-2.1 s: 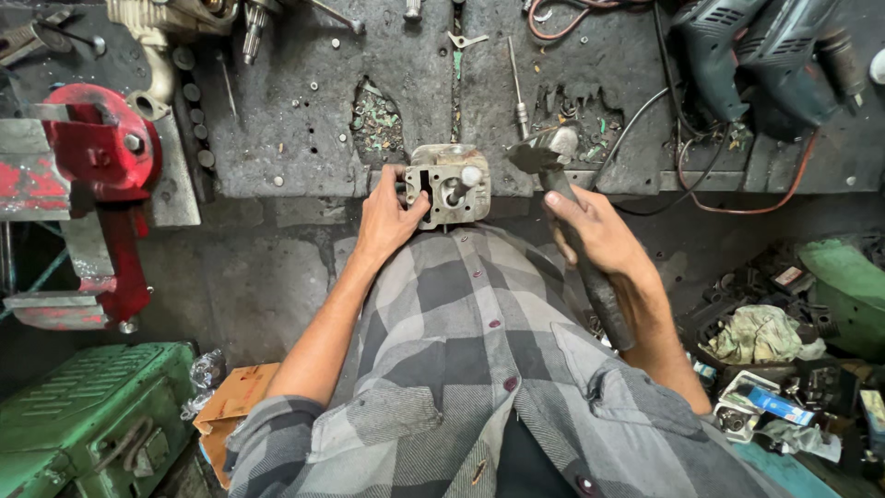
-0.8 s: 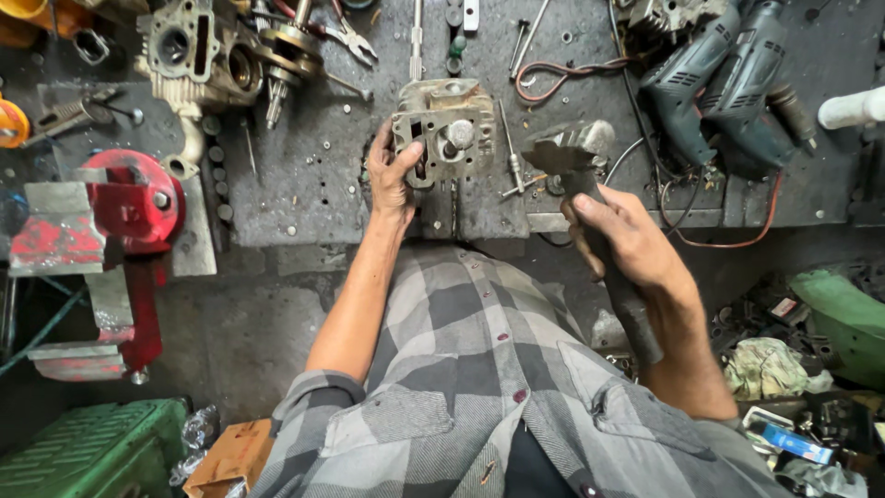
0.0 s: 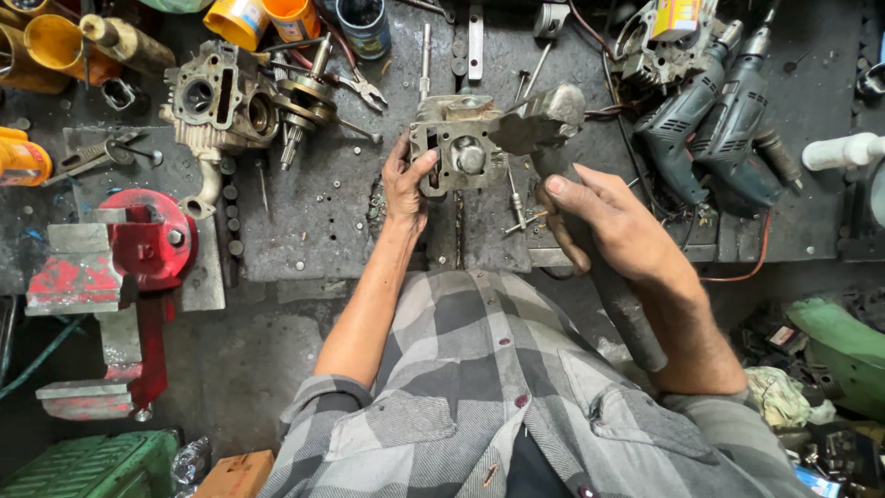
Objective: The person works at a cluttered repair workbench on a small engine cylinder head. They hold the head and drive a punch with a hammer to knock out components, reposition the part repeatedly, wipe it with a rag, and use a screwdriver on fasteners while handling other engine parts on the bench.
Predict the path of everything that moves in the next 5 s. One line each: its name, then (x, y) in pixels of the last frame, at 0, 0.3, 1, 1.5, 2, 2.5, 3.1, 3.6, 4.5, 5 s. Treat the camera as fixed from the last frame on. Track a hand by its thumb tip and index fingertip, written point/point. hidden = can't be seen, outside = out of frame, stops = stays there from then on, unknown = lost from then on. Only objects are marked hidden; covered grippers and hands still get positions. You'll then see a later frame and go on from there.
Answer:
small aluminium cylinder head: (454, 145) (455, 143) (451, 147) (416, 168) (393, 225) (433, 211) (433, 208) (426, 206) (422, 205) (428, 187)
steel hammer with dark handle: (574, 208) (574, 204) (542, 216) (586, 204) (564, 179) stops
round-headed steel punch: (470, 158) (470, 158) (445, 168) (428, 175) (407, 226) (527, 229) (508, 199) (484, 238) hidden hidden
small metal valve guide: hidden hidden hidden hidden (513, 139) (513, 139) (513, 139) (513, 139) (513, 138) (529, 209)
left hand: (432, 156)/(420, 125) (432, 153)/(423, 125) (435, 154)/(420, 122) (388, 175)/(381, 149) (369, 228)/(367, 217) (413, 209)/(410, 190) (415, 203)/(398, 192) (428, 207)/(425, 182) (410, 225)/(384, 191) (458, 211)/(407, 147)
right hand: (554, 182)/(553, 211) (550, 181)/(557, 214) (508, 199)/(515, 213) (561, 182)/(574, 199) (513, 183)/(527, 157) (572, 145)/(549, 163) (515, 219)/(523, 194) (500, 251)/(508, 225) (510, 146)/(518, 131) (519, 212)/(526, 206)

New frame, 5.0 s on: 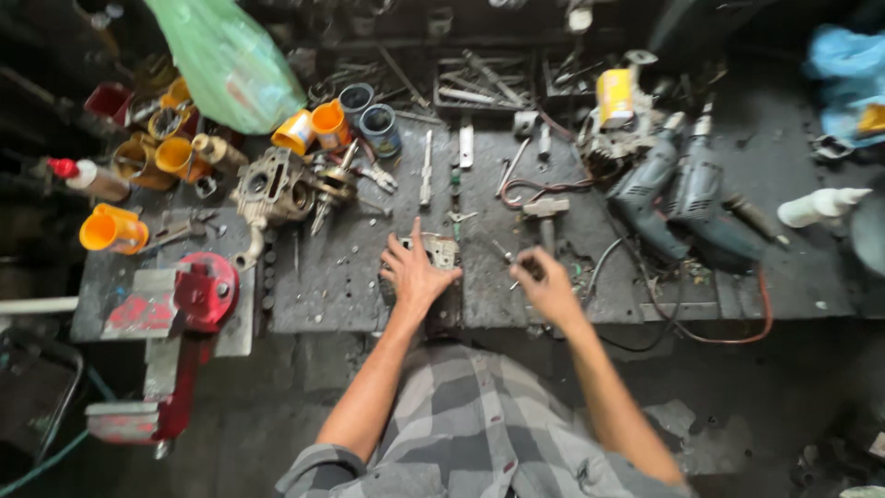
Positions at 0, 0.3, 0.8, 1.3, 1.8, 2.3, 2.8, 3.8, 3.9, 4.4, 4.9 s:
small aluminium cylinder head: (434, 255) (457, 199) (444, 216) stops
small metal valve guide: (517, 264) (526, 299) (448, 356) (369, 388) (292, 432) (302, 409) (325, 357) (503, 356) (498, 359) (394, 329) (366, 338)
slim metal hand file: hidden hidden hidden hidden hidden hidden hidden (155, 152) (150, 139) (3, 138) (414, 297)
left hand: (459, 273)/(414, 219) (475, 202)/(459, 177) (449, 368)/(452, 358) (365, 398)/(364, 387) (294, 434)/(301, 435) (295, 417)/(305, 422) (326, 369)/(333, 370) (158, 138)/(149, 141) (149, 120)/(119, 115) (6, 143)/(15, 147) (362, 347)/(359, 339)
right hand: (512, 270)/(518, 266) (519, 313)/(521, 297) (458, 353)/(455, 341) (385, 385)/(382, 377) (162, 231)/(158, 223) (176, 332)/(163, 318) (332, 340)/(335, 322) (513, 360)/(512, 351) (506, 358)/(505, 349) (404, 326)/(397, 319) (400, 295)/(395, 287)

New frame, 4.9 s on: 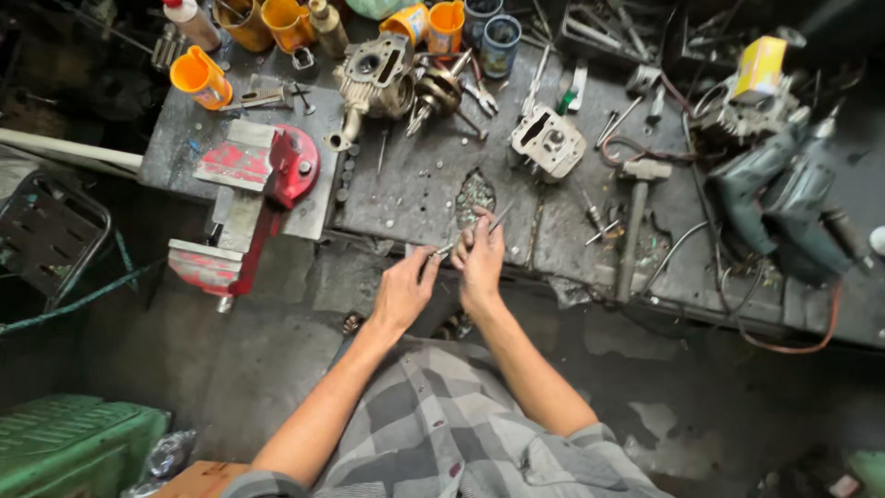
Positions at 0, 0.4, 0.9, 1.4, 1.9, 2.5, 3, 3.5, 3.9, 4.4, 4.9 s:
small metal valve guide: (444, 250) (408, 220) (416, 238) stops
slim metal hand file: (494, 225) (450, 229) (430, 232) (423, 228) (429, 235) (455, 246) (458, 245) (432, 249) (450, 246) (449, 246) (453, 234)
left hand: (434, 260)/(430, 252) (401, 228)/(403, 218) (419, 242)/(421, 230) (416, 244)/(414, 234) stops
right hand: (481, 219)/(474, 211) (445, 250)/(444, 240) (428, 248)/(439, 244) (423, 253)/(431, 249) (424, 252)/(432, 250) (442, 254)/(453, 252) (446, 252)/(454, 252) (432, 250)/(439, 250) stops

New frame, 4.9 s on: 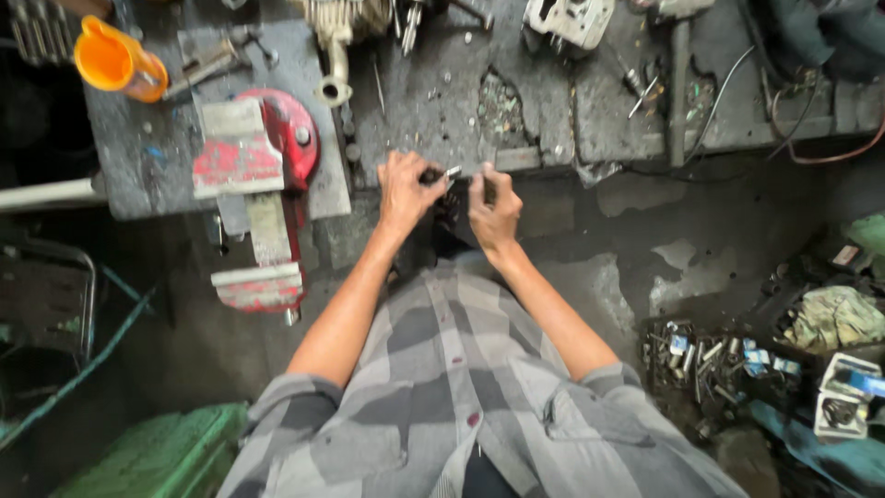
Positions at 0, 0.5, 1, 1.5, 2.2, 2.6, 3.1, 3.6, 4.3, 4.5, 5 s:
slim metal hand file: (487, 155) (487, 144) (487, 142) (484, 156) (453, 157) (451, 155) (464, 162) (458, 160) (477, 165) (487, 148) (489, 154)
right hand: (469, 176)/(474, 174) (470, 176)/(474, 174) (471, 176)/(478, 172) (474, 180)/(478, 173) (462, 183)/(465, 177) (454, 187)/(457, 179) (464, 179)/(471, 178) (463, 182)/(469, 175) (464, 181)/(469, 174) (474, 175)/(480, 169) (480, 180)/(485, 172)

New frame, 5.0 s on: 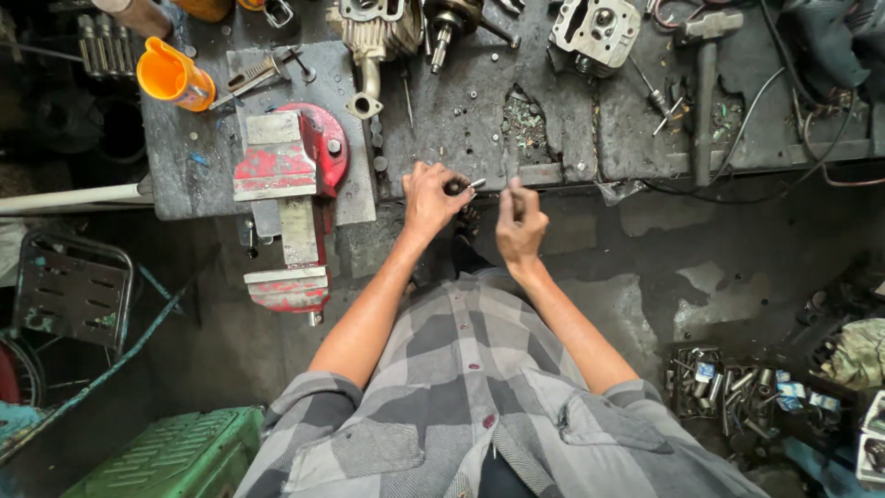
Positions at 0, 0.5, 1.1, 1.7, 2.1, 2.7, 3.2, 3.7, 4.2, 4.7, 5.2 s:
slim metal hand file: (512, 169) (508, 174) (514, 168) (476, 169) (511, 173) (515, 161) (501, 173) (477, 170) (475, 175) (496, 184) (472, 171)
right hand: (502, 193)/(507, 186) (499, 191)/(505, 189) (498, 186)/(504, 185) (484, 197)/(488, 187) (500, 189)/(505, 185) (501, 184)/(506, 183) (495, 193)/(499, 191) (486, 198)/(489, 192) (484, 203)/(488, 196) (486, 199)/(490, 192) (477, 203)/(479, 196)

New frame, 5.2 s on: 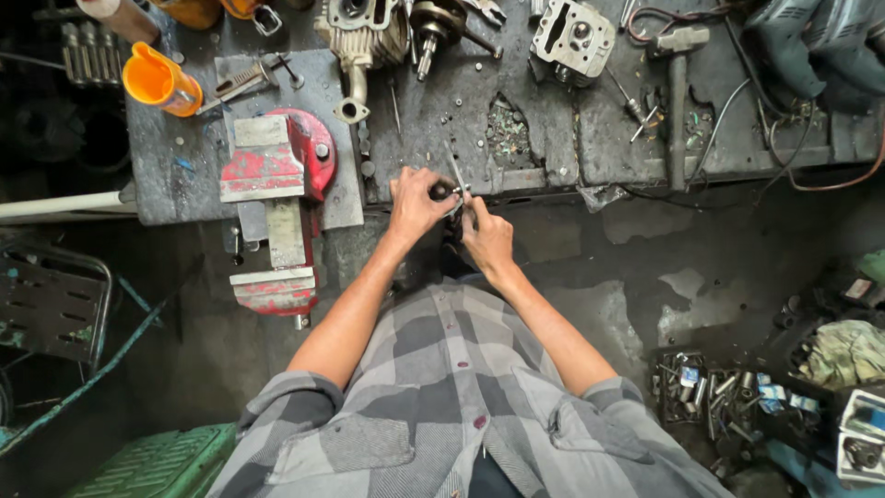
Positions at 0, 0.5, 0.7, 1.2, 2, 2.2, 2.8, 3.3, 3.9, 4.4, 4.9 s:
slim metal hand file: (458, 177) (462, 180) (485, 188) (502, 163) (491, 163) (480, 193) (487, 186) (459, 177) (464, 179) (460, 176) (482, 196)
right hand: (463, 208)/(465, 201) (471, 200)/(479, 205) (473, 200)/(478, 201) (485, 197)/(492, 206) (480, 200)/(486, 201) (477, 201)/(483, 200) (479, 201)/(486, 205) (470, 204)/(474, 203) (477, 201)/(481, 199) stops

